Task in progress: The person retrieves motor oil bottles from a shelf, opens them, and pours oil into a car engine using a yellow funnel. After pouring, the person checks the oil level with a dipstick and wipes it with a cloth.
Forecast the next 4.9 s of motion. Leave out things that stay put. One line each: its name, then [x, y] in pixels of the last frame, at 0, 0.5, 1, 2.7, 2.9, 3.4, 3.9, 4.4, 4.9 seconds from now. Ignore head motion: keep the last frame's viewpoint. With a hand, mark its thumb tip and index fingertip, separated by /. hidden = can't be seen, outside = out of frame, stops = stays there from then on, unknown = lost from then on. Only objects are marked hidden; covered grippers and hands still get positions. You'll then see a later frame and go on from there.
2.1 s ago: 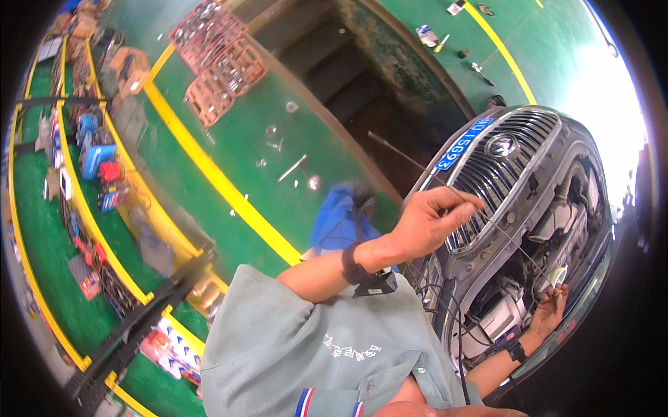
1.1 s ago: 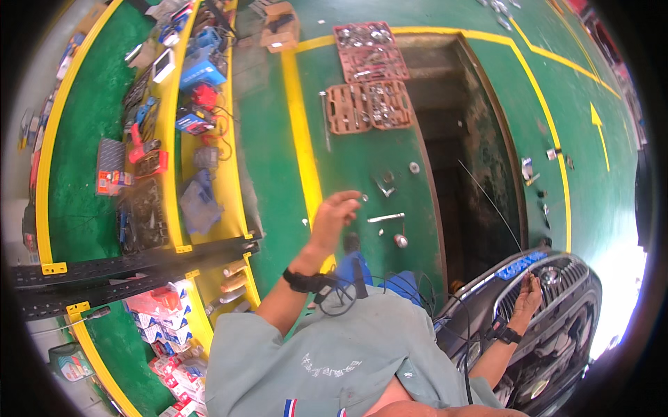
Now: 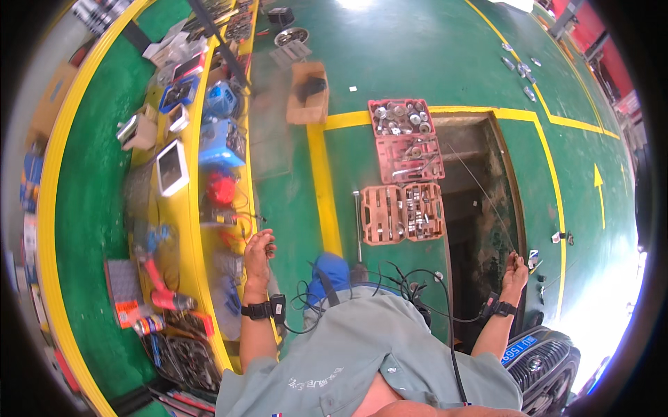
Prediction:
thin metal oil dipstick: [486, 196] [479, 163] [484, 136] [572, 122] [584, 143] [592, 199] [575, 221] [552, 229] [579, 227]
dirty gray cloth: hidden hidden [572, 235] [572, 235] [572, 235] [572, 235] [572, 235] [567, 238] [591, 239]
left hand: [266, 234]/[270, 230] [282, 89]/[286, 92] [305, 36]/[304, 40] [504, 49]/[503, 49] [541, 71]/[540, 71] [587, 141]/[585, 140] [581, 205]/[579, 204] [561, 232]/[562, 236] [592, 232]/[590, 235]
right hand: [519, 258]/[518, 258] [492, 223]/[494, 224] [479, 178]/[481, 181] [559, 121]/[560, 123] [574, 134]/[575, 135] [586, 182]/[586, 183] [583, 206]/[582, 208] [573, 212]/[572, 214] [589, 213]/[588, 214]

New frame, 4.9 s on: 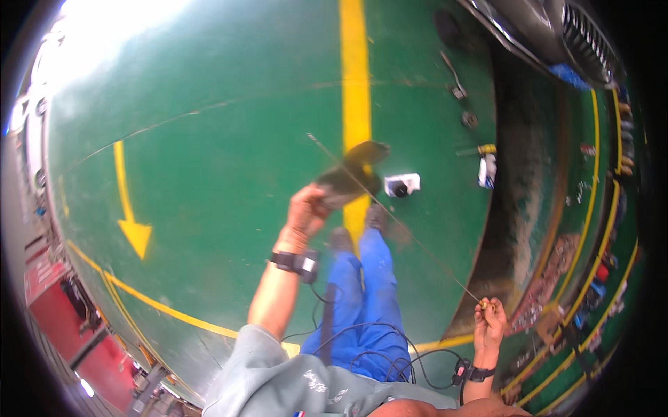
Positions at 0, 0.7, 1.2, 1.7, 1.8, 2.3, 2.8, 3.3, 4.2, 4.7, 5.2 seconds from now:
thin metal oil dipstick: [397, 221] [255, 258] [293, 390] outside outside outside [371, 406] [424, 402] [392, 407] [376, 413] [381, 381]
dirty gray cloth: [351, 175] [149, 416] [172, 381] [171, 376] [170, 390] outside outside outside outside outside outside
left hand: [320, 189]/[328, 181] [150, 410]/[132, 390] [159, 386]/[154, 382] [162, 385]/[158, 377] [165, 395]/[159, 384] outside outside outside outside outside outside
right hand: [491, 305]/[494, 300] [513, 331]/[519, 322] [493, 410]/[497, 405] outside outside outside outside outside/[500, 416] outside outside [505, 410]/[511, 404]

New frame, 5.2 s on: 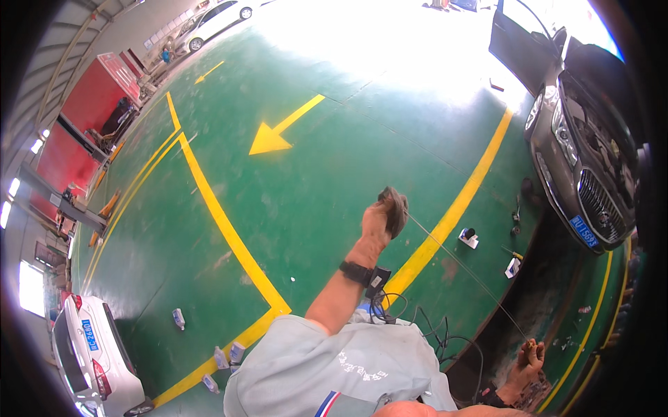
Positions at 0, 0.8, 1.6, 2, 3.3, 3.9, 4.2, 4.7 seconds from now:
thin metal oil dipstick: [454, 259] [456, 343] outside outside hidden hidden hidden hidden
dirty gray cloth: [395, 210] [456, 237] [488, 416] outside hidden hidden hidden hidden
left hand: [389, 194]/[399, 195] [461, 232]/[468, 238] outside/[490, 416] outside unknown
right hand: [536, 347]/[540, 342] outside outside outside unknown

